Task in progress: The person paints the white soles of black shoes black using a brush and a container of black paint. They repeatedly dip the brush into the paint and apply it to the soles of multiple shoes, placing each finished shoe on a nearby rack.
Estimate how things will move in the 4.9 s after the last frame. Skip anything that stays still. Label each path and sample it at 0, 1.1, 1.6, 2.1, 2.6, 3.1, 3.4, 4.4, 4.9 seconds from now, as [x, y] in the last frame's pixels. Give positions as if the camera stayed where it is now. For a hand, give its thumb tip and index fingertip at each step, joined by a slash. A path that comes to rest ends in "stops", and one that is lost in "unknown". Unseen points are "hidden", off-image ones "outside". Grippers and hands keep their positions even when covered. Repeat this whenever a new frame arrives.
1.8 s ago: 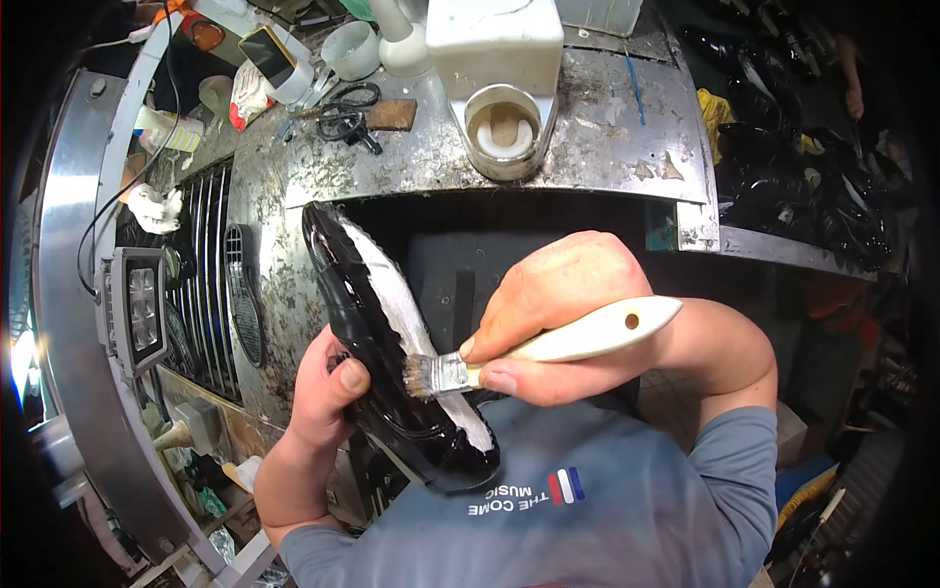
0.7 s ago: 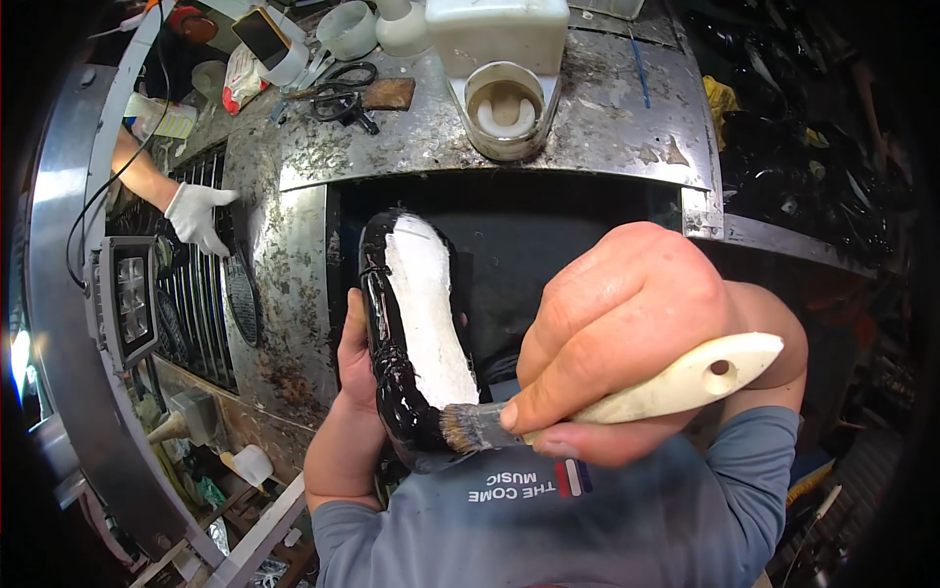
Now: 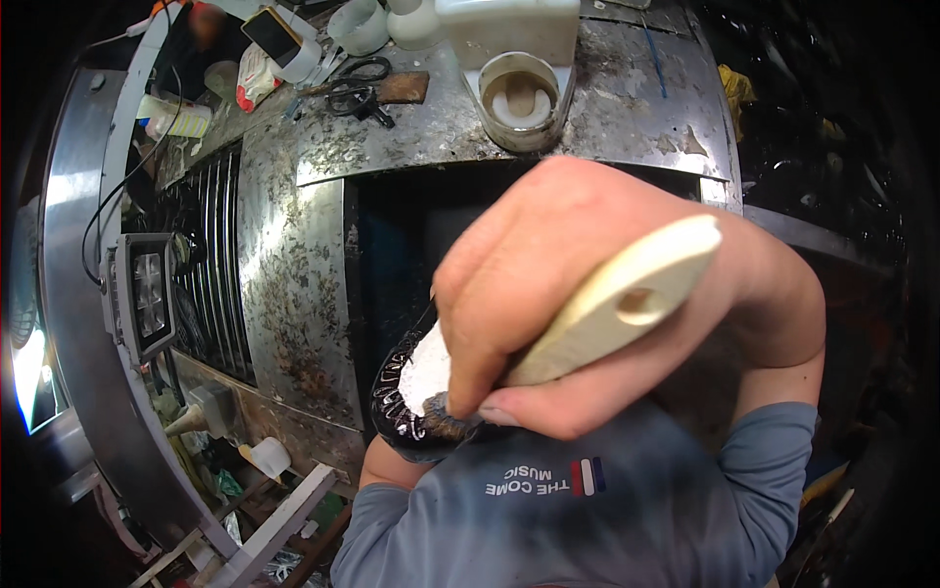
paintbrush with cream handle: [566, 341] [557, 308] [608, 194] [650, 170] [655, 106] [629, 112] [629, 120] [658, 131] [654, 136]
glossy black shoe with white underside: [423, 379] [495, 363] [370, 334] [306, 311] [270, 298] [276, 295] [273, 301] [203, 230] [201, 222]
left hand: [423, 270]/[518, 268] [470, 287]/[572, 304] [312, 323]/[369, 301] [318, 335]/[303, 297] [287, 316]/[239, 284] [284, 316]/[230, 293] [279, 329]/[259, 333] [203, 230]/[182, 262] [202, 228]/[182, 251]
right hand: [509, 402]/[484, 391] [544, 353]/[522, 351] [619, 230]/[581, 185] [653, 174]/[628, 152] [629, 111]/[638, 84] [612, 117]/[618, 84] [614, 126]/[616, 92] [647, 130]/[653, 101] [645, 128]/[650, 102]

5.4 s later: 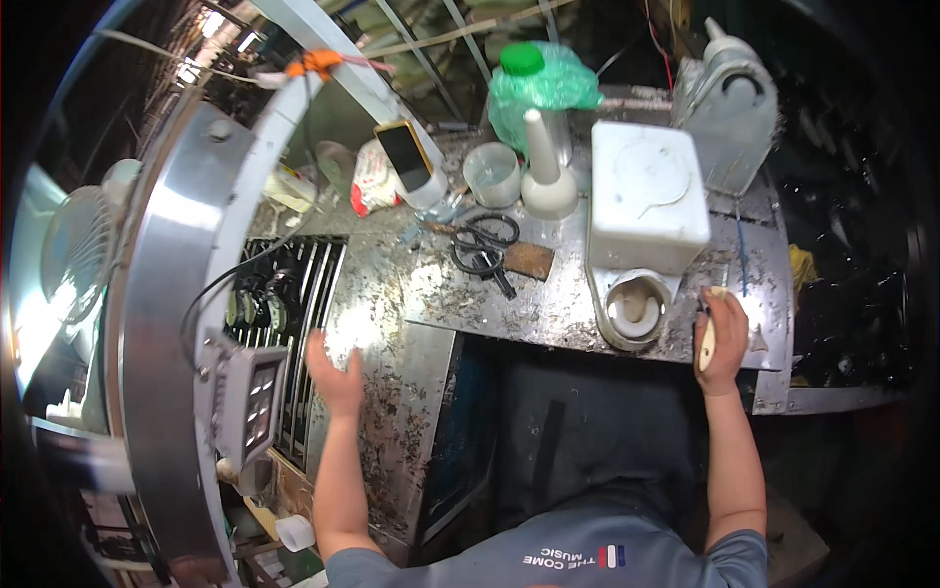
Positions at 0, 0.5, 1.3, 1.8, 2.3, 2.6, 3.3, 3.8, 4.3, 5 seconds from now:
paintbrush with cream handle: [709, 326] [714, 293] [709, 293] [710, 308] [876, 312] [869, 304] hidden [660, 415] [676, 314] [693, 321]
glossy black shoe with white underside: hidden hidden hidden hidden hidden hidden [810, 454] [562, 497] [519, 491] [484, 500]
left hand: [354, 351]/[322, 332] [428, 372]/[395, 349] [426, 361]/[396, 344] [393, 365]/[366, 346] [395, 380]/[369, 359] [405, 380]/[379, 360] [529, 444]/[509, 392] [532, 558]/[578, 494] [504, 542]/[541, 488] [533, 538]/[509, 462]
right hand: [706, 316]/[710, 295] [704, 291]/[712, 270] [700, 285]/[709, 263] [699, 317]/[712, 295] [852, 311]/[875, 300] [855, 305]/[868, 293] unknown

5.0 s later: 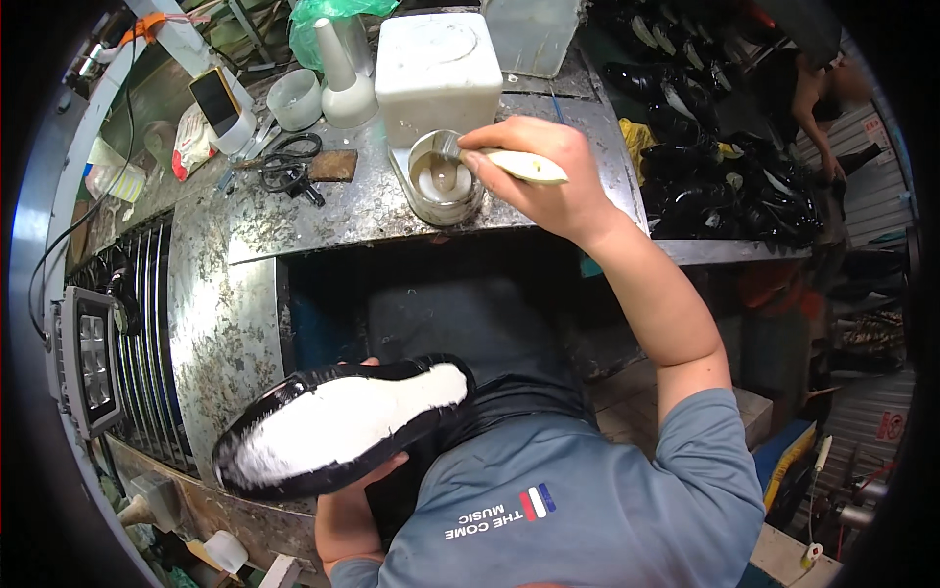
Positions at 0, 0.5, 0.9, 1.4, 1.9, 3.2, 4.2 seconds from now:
paintbrush with cream handle: [499, 159] [509, 176] [512, 200] [488, 306] [472, 317] [514, 409] [474, 352]
glossy black shoe with white underside: [345, 426] [370, 426] [362, 417] [355, 415] [355, 414] [340, 401] [358, 402]
left hand: [420, 459]/[353, 373] [343, 422]/[332, 406] [347, 443]/[365, 426] [352, 455]/[372, 436] [352, 458]/[369, 435] [329, 379]/[274, 326] [396, 481]/[398, 408]
right hand: [470, 164]/[472, 148] [488, 181]/[482, 160] [493, 212]/[486, 185] [467, 330]/[450, 298] [441, 344]/[427, 321] [508, 446]/[474, 416] [438, 371]/[420, 358]

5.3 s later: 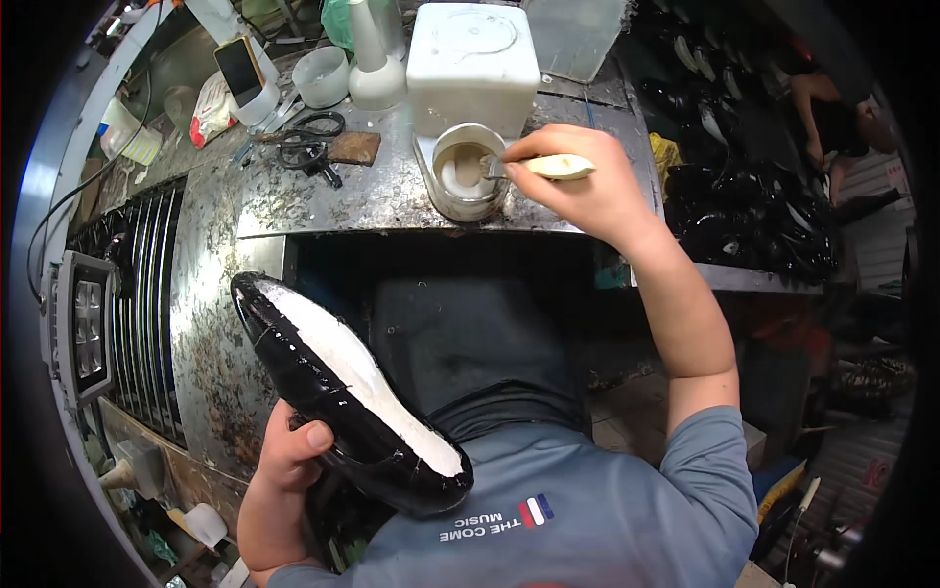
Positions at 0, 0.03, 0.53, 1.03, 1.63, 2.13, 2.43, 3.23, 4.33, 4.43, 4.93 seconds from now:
paintbrush with cream handle: [532, 168] [526, 170] [521, 178] [518, 184] [523, 190] [521, 192] [524, 188] [525, 180] [527, 180] [527, 182] [538, 179]
glossy black shoe with white underside: [352, 394] [352, 394] [340, 389] [338, 381] [336, 383] [335, 388] [339, 389] [348, 394] stops
left hand: [323, 435]/[347, 370] [322, 434]/[346, 370] [311, 416]/[335, 355] [306, 400]/[325, 350] [309, 405]/[324, 355] [309, 414]/[323, 361] unknown
right hand: [513, 171]/[511, 155] [510, 172]/[509, 158] [510, 184]/[509, 170] [507, 190]/[506, 175] [506, 193]/[506, 174] [502, 194]/[503, 176] [504, 191]/[503, 173] [513, 182]/[509, 163] [511, 187]/[508, 167] [513, 186]/[510, 167] [529, 180]/[522, 165]

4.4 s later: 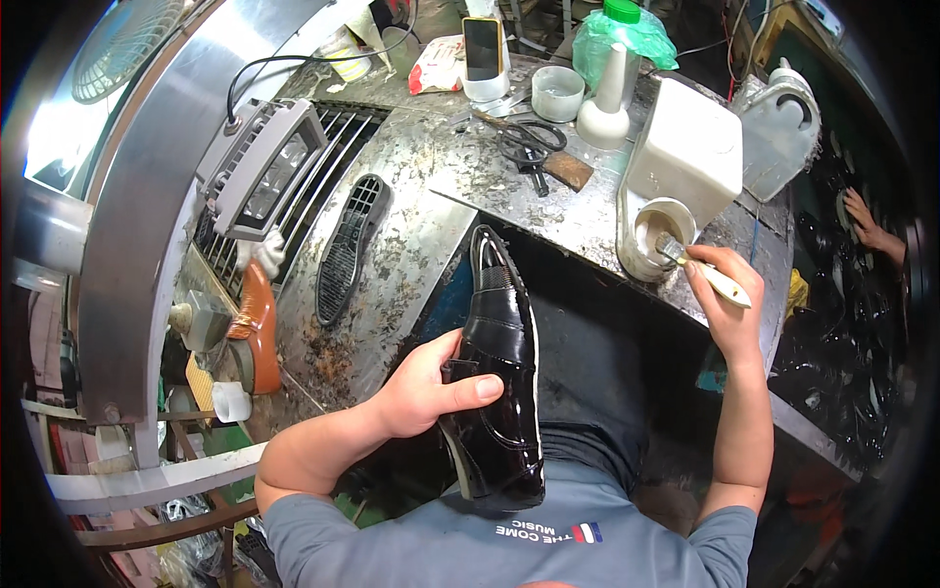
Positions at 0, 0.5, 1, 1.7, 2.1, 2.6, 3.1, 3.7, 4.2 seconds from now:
paintbrush with cream handle: [703, 270] [711, 272] [719, 275] [714, 284] [674, 357] [665, 371] [663, 432] [688, 458] [685, 428]
glossy black shoe with white underside: [498, 370] [504, 371] [506, 371] [511, 367] [524, 371] [525, 372] [508, 361] [502, 382] [516, 397]
left hand: [499, 385]/[510, 352] [517, 377]/[522, 352] [515, 375]/[520, 351] [502, 374]/[511, 341] [502, 378]/[513, 343] [506, 382]/[515, 344] [488, 352]/[499, 327] [457, 318]/[517, 320] [528, 351]/[580, 370]
right hand: [693, 269]/[696, 252] [705, 269]/[704, 255] [706, 270]/[707, 254] [698, 283]/[698, 260] [643, 362]/[647, 336] [625, 371]/[632, 350] [620, 441]/[623, 426] [641, 461]/[639, 448] [633, 433]/[630, 425]

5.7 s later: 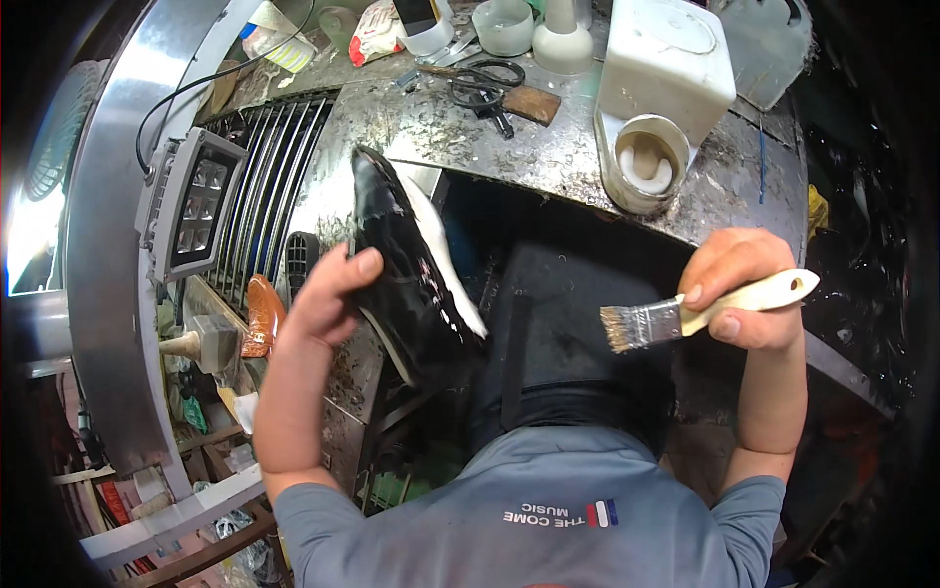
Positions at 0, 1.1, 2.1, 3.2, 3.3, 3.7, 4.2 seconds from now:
paintbrush with cream handle: [708, 307] [671, 244] [739, 216] [717, 201] [724, 204] stops
glossy black shoe with white underside: [416, 269] [256, 169] hidden hidden hidden hidden hidden
black rubber outsole: [301, 260] [301, 260] [302, 302] [324, 359] [297, 366] [385, 377] [318, 334]
left hand: [372, 255]/[408, 242] [257, 163]/[232, 164] [321, 269]/[275, 243] [286, 329]/[332, 271] [290, 342]/[334, 267] [437, 430]/[452, 411] [343, 392]/[336, 356]
right hand: [714, 338]/[691, 301] [669, 259]/[664, 246] [742, 201]/[736, 174] [727, 203]/[712, 179] [730, 204]/[718, 181] stops

